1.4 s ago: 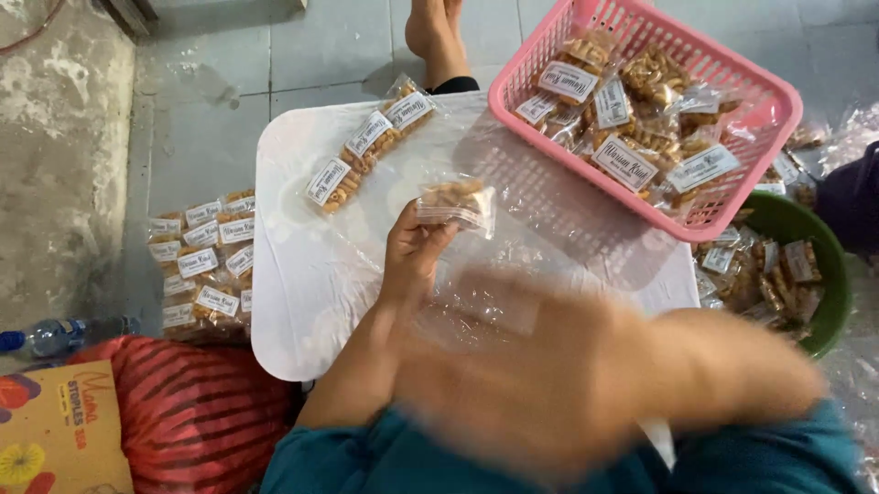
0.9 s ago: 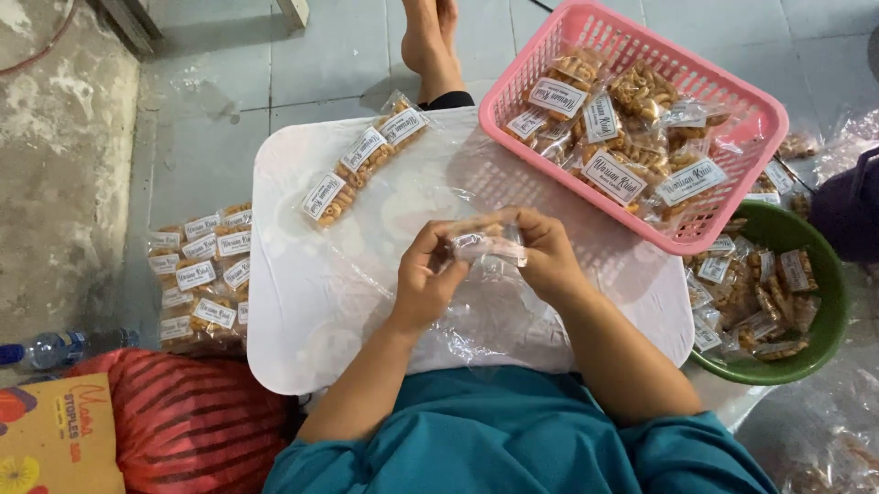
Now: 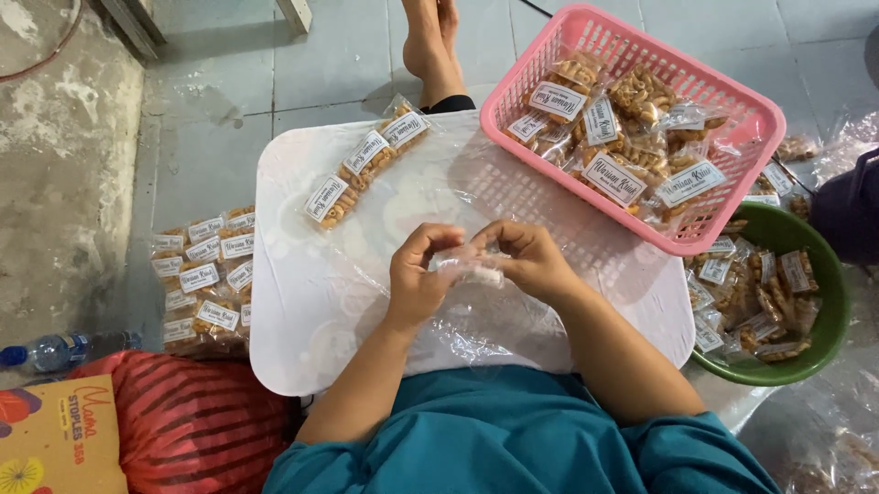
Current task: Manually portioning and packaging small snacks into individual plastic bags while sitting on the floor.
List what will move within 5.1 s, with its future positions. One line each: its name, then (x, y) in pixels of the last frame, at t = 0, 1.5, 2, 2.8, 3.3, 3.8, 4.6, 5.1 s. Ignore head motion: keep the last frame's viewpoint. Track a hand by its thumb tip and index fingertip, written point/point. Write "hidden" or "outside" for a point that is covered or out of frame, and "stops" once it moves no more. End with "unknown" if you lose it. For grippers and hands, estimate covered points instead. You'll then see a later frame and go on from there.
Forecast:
small labelled snack packet: (467, 268) (467, 260) (463, 264) (242, 271) (259, 266) (253, 252) (221, 217) (285, 251)
white lap table: (467, 251) (467, 251) (467, 251) (462, 258) (465, 254) (455, 240) (441, 216) (485, 232)
pink plastic basket of snack packets: (632, 129) (632, 129) (632, 129) (629, 135) (628, 135) (631, 118) (620, 100) (643, 115)
left hand: (477, 256)/(464, 237) (470, 251)/(464, 245) (455, 246)/(453, 241) (203, 246)/(223, 241) (221, 240)/(234, 243) (213, 225)/(227, 225) (178, 181)/(191, 181) (248, 220)/(263, 230)
right hand: (471, 266)/(474, 250) (458, 292)/(457, 259) (470, 290)/(472, 260) (755, 211)/(703, 199) (749, 198)/(712, 170) (719, 199)/(701, 175) (707, 186)/(685, 162) (725, 188)/(702, 177)

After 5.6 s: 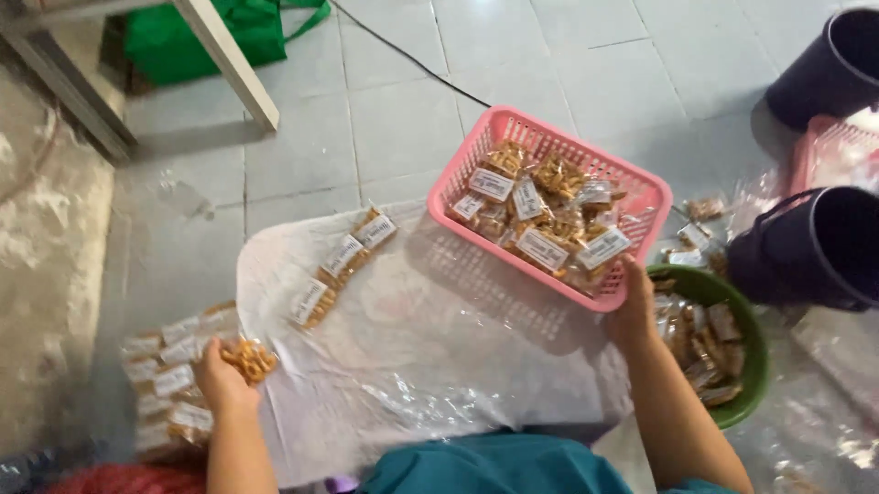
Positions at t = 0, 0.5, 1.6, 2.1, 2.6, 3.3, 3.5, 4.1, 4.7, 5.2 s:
small labelled snack packet: (249, 360) (250, 357) (241, 359) (354, 350) (345, 324) (460, 382) (441, 379) (432, 341) (419, 333) (434, 337)
white lap table: (437, 329) (440, 331) (436, 328) (419, 330) stops
pink plastic basket of snack packets: (549, 207) (546, 212) (541, 211) (535, 221) stops
left hand: (212, 345)/(219, 346) (214, 328)/(229, 335) (204, 336)/(216, 343) (337, 349)/(357, 337) (332, 338)/(357, 351) (451, 381)/(448, 390) (462, 401)/(436, 365) (433, 367)/(416, 354) (426, 342)/(407, 340) (439, 360)/(417, 329)
right hand: (626, 264)/(608, 246) (617, 261)/(602, 255) (612, 262)/(604, 273) (561, 313)/(567, 302) (348, 484)/(284, 467) (432, 400)/(440, 390) (448, 380)/(453, 373) (436, 372)/(444, 348) (433, 367)/(441, 334) (448, 335)/(451, 319)

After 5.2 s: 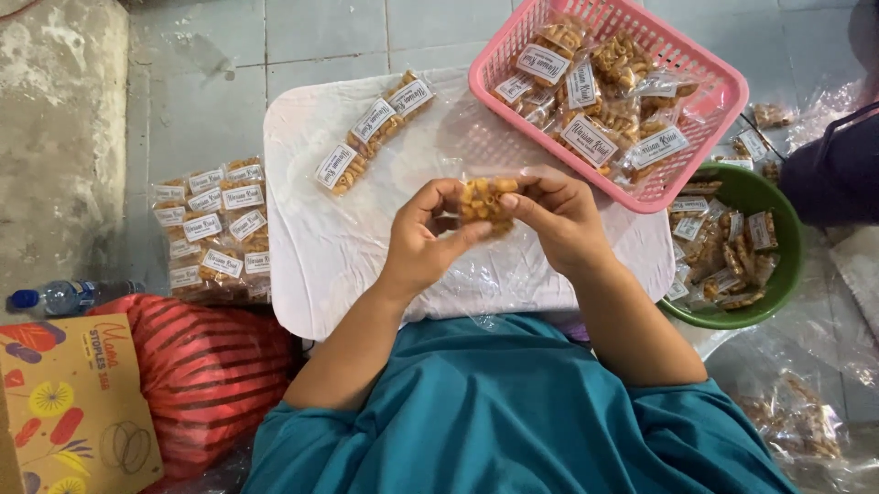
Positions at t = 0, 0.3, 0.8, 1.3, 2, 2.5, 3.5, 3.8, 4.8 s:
small labelled snack packet: (486, 202) (483, 221) (491, 228) (490, 236) (480, 215) (465, 214) (469, 241) (470, 247) (472, 220)
left hand: (490, 225)/(470, 192) (474, 203)/(472, 197) (501, 256)/(496, 238) (508, 267)/(500, 245) (502, 244)/(487, 218) (463, 200)/(450, 187) (461, 212)/(462, 204) (458, 211)/(465, 207) (448, 207)/(461, 204)
right hand: (502, 202)/(506, 186) (495, 212)/(495, 183) (486, 223)/(489, 195) (479, 224)/(487, 198) (490, 200)/(492, 179) (480, 233)/(485, 184) (475, 218)/(457, 205) (471, 239)/(452, 224) (481, 226)/(479, 200)

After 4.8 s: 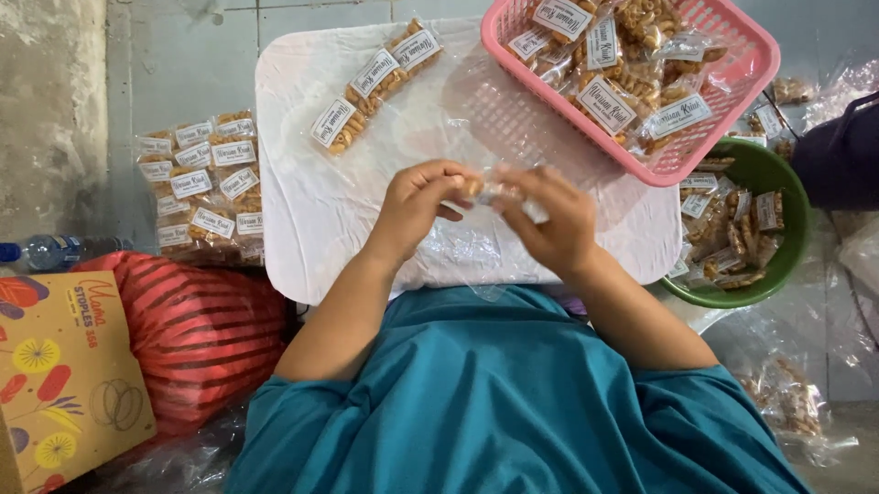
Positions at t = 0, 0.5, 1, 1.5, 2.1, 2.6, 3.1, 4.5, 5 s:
small labelled snack packet: (483, 192) (493, 181) (496, 196) (494, 197) (503, 196) (541, 193) (560, 202) (509, 181) (460, 104)
left hand: (458, 178)/(472, 175) (494, 203)/(483, 190) (497, 199)/(487, 199) (500, 195)/(487, 206) (504, 195)/(495, 204) (502, 198)/(501, 184) (494, 210)/(499, 176) (481, 181)/(492, 155) (491, 185)/(504, 153)
right hand: (492, 199)/(493, 170) (501, 179)/(510, 147) (501, 194)/(511, 166) (507, 203)/(516, 161) (516, 200)/(527, 162) (556, 199)/(569, 167) (579, 206)/(602, 189) (521, 222)/(512, 207) (472, 179)/(465, 139)

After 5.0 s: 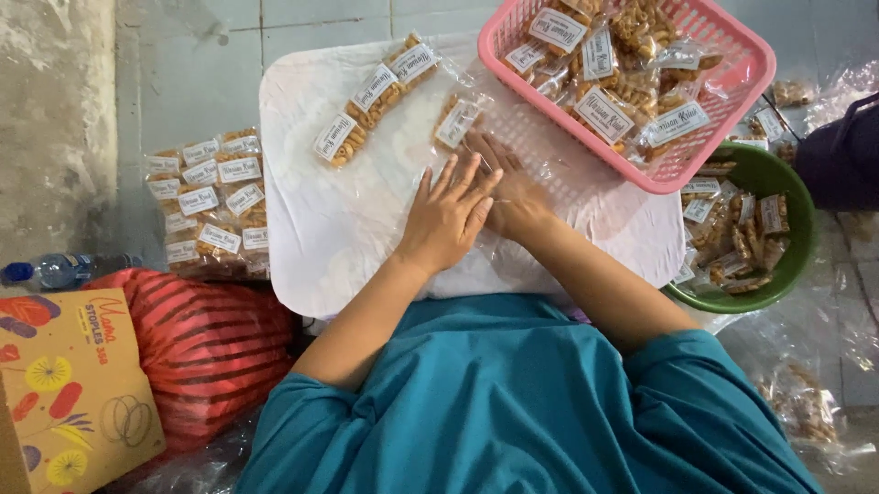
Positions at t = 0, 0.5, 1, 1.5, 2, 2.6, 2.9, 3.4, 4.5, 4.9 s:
small labelled snack packet: (457, 123) (450, 92) (445, 82) (448, 83) (448, 84) (442, 92) stops
small labelled snack packet: (606, 115) (606, 115) (606, 115) (606, 115) (606, 115) (606, 115) (606, 115) (615, 123) (507, 190) (494, 196)
left hand: (489, 203)/(502, 171) (452, 135)/(436, 83) (455, 152)/(446, 106) (457, 155)/(447, 108) (457, 155)/(452, 112) (459, 159)/(451, 114) (464, 164)/(449, 119) (466, 158)/(448, 123) (528, 216)/(516, 184) (512, 223)/(497, 188)
right hand: (472, 196)/(464, 157) (445, 165)/(447, 118) (448, 157)/(446, 115) (453, 162)/(448, 117) (458, 162)/(450, 121) (550, 249)/(547, 223) (642, 173)/(650, 153) (632, 148)/(637, 138) (554, 177)/(544, 177) (491, 212)/(504, 156)

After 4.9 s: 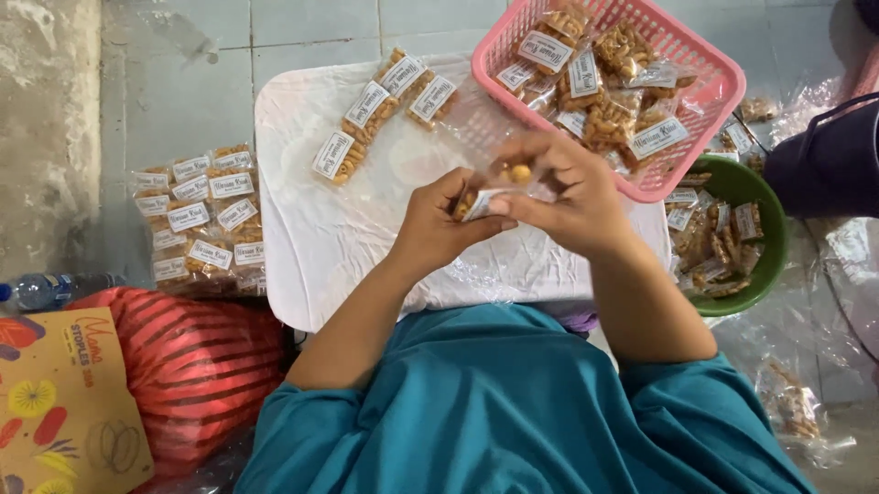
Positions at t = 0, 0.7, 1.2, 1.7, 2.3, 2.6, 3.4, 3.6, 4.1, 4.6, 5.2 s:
left hand: (507, 224)/(493, 190) (493, 209)/(491, 184) (490, 205)/(490, 190) (488, 200)/(489, 178) (487, 203)/(489, 170) (490, 203)/(488, 166) (474, 215)/(495, 177) (477, 221)/(484, 163) (486, 207)/(475, 172) (495, 214)/(487, 198) (505, 228)/(488, 202)
right hand: (489, 212)/(500, 157) (500, 180)/(495, 167) (494, 175)/(493, 153) (495, 183)/(510, 136) (518, 165)/(505, 132) (512, 171)/(504, 151) (518, 188)/(507, 171) (535, 168)/(502, 148) (514, 174)/(505, 155) (503, 175)/(505, 160) (496, 180)/(498, 167)

